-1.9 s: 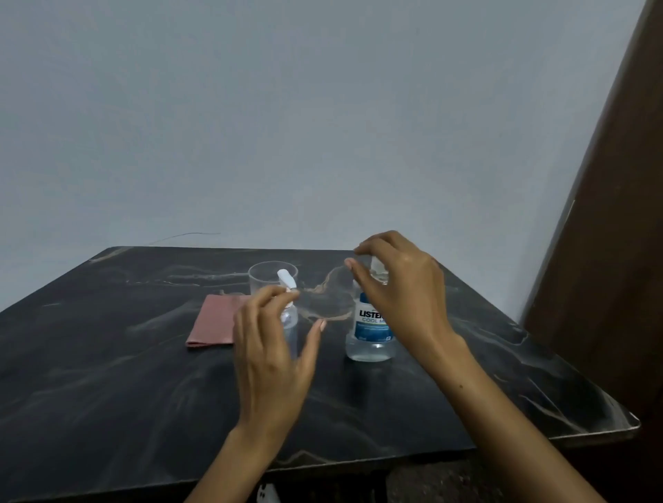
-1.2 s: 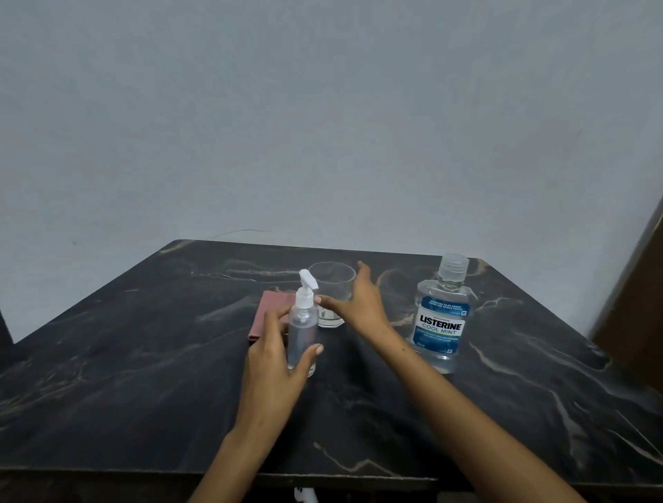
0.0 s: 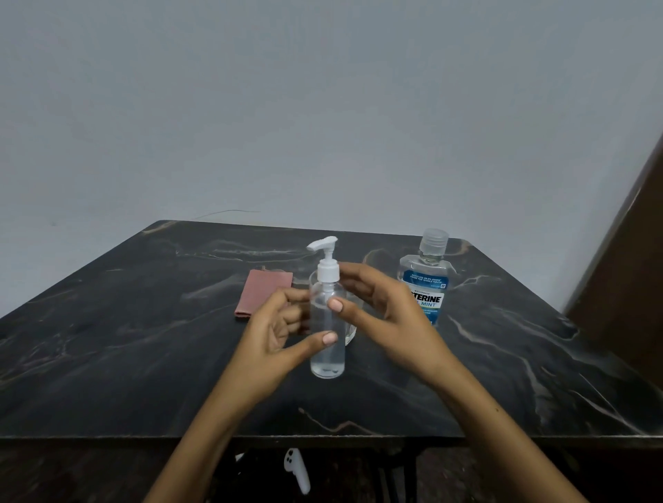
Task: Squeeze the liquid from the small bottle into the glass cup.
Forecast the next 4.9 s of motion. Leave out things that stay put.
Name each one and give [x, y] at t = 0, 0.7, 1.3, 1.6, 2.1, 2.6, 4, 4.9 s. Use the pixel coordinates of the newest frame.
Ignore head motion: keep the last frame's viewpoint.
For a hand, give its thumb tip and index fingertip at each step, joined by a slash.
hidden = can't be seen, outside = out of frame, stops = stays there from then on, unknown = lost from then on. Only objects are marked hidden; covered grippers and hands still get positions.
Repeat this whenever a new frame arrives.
small clear pump bottle: [327, 316] [389, 301] [398, 301] [402, 302] [408, 316] [408, 321] [405, 323] [353, 288]
clear glass cup: [345, 316] [336, 307] [330, 313] [329, 313] [329, 314] [329, 313] [329, 314] [315, 287]
left hand: [335, 341]/[323, 302] [351, 319]/[324, 272] [350, 323]/[313, 283] [348, 322]/[311, 285] [349, 324]/[313, 286] [350, 324]/[312, 286] [349, 325]/[313, 287] [325, 293]/[298, 265]
right hand: [328, 304]/[326, 266] [375, 246]/[370, 247] [370, 238]/[360, 217] [370, 238]/[355, 221] [363, 249]/[357, 256] [357, 251]/[357, 264] [365, 244]/[367, 257] [342, 282]/[364, 239]

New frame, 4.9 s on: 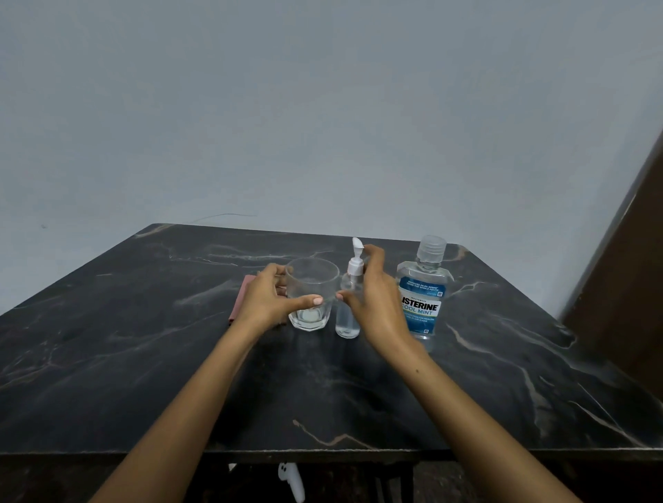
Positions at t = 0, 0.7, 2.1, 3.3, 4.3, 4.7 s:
Listerine mouthwash bottle: [422, 298] [422, 298] [424, 293] [401, 263] stops
small clear pump bottle: [350, 296] [351, 269] stops
clear glass cup: [311, 294] [313, 278] stops
left hand: [321, 300]/[294, 271] [317, 289]/[301, 258] [402, 331]/[401, 298] [391, 309]/[380, 274] [394, 306]/[384, 274] [387, 294]/[386, 284]
right hand: [338, 289]/[362, 245] [345, 268]/[362, 238] [414, 328]/[431, 308] [405, 295]/[403, 287] [405, 288]/[410, 292] [402, 288]/[406, 298]

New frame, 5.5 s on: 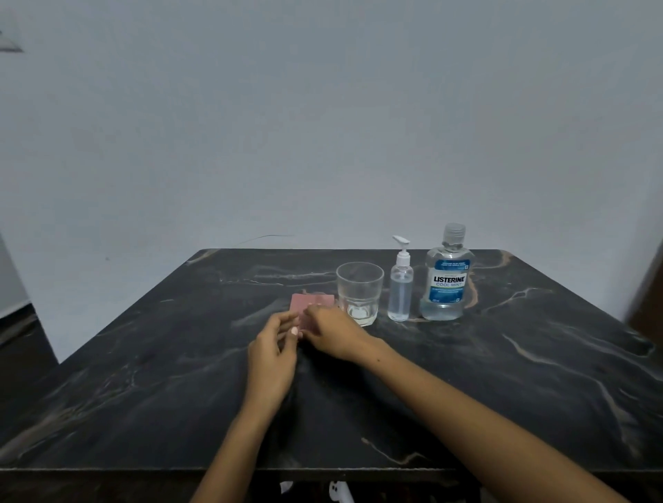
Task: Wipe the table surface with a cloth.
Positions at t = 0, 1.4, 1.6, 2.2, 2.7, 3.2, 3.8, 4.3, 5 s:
folded pink cloth: [309, 310] [311, 311] [320, 310] [374, 372] [477, 363] [386, 357] [531, 370] [420, 386] [339, 363]
left hand: [291, 331]/[300, 313] [276, 337]/[280, 320] [276, 329]/[280, 317] [325, 374]/[320, 345] [328, 377]/[330, 346] [327, 378]/[329, 348] [327, 378]/[329, 348] [329, 377]/[330, 349] [282, 374]/[283, 351]
right hand: [302, 330]/[311, 325] [300, 317]/[301, 326] [321, 293]/[307, 296] [338, 392]/[352, 353] [453, 371]/[450, 341] [371, 363]/[363, 340] [505, 368]/[502, 364] [400, 393]/[386, 363] [314, 371]/[308, 339]

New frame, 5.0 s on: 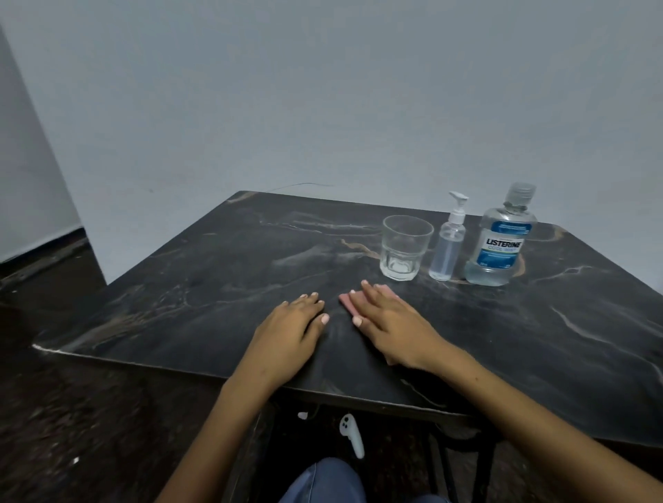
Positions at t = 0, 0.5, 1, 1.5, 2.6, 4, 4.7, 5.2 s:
folded pink cloth: [379, 311] [378, 318] [356, 324] [349, 322] [544, 380] [442, 315] [515, 336] [628, 387]
left hand: [325, 312]/[326, 292] [318, 309]/[318, 284] [305, 290]/[297, 266] [304, 285]/[306, 270] [418, 326]/[403, 302] [421, 333]/[401, 295] [482, 332]/[463, 299] [531, 347]/[509, 311]
right hand: [354, 314]/[349, 284] [350, 319]/[338, 296] [319, 328]/[306, 303] [305, 319]/[296, 296] [501, 364]/[485, 331] [416, 309]/[405, 289] [480, 323]/[471, 303] [572, 355]/[570, 328]

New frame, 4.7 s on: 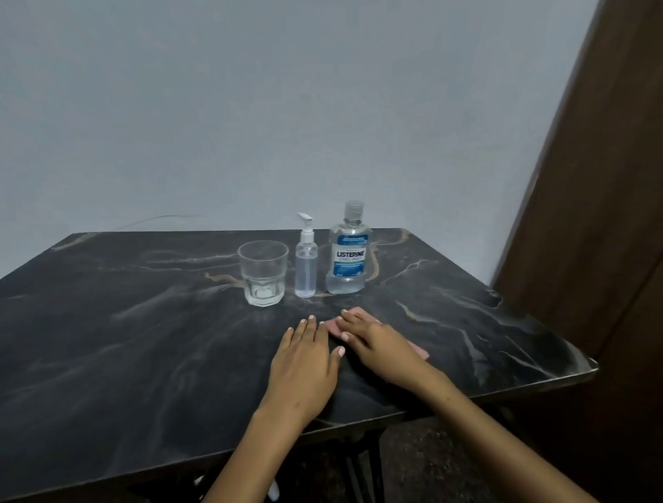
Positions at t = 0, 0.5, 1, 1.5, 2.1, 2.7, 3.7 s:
folded pink cloth: [373, 334] [452, 355] [411, 318] [472, 358] [288, 322] [213, 345] [210, 297]
left hand: [341, 340]/[326, 311] [382, 342]/[365, 313] [376, 342]/[365, 314] [377, 342]/[364, 316] [243, 322]/[243, 309] [222, 379]/[221, 340] [201, 318]/[207, 302]
right hand: [343, 330]/[336, 312] [414, 340]/[412, 316] [387, 312]/[383, 301] [434, 337]/[435, 330] [295, 297]/[269, 292] [219, 375]/[209, 350] [212, 317]/[208, 302]

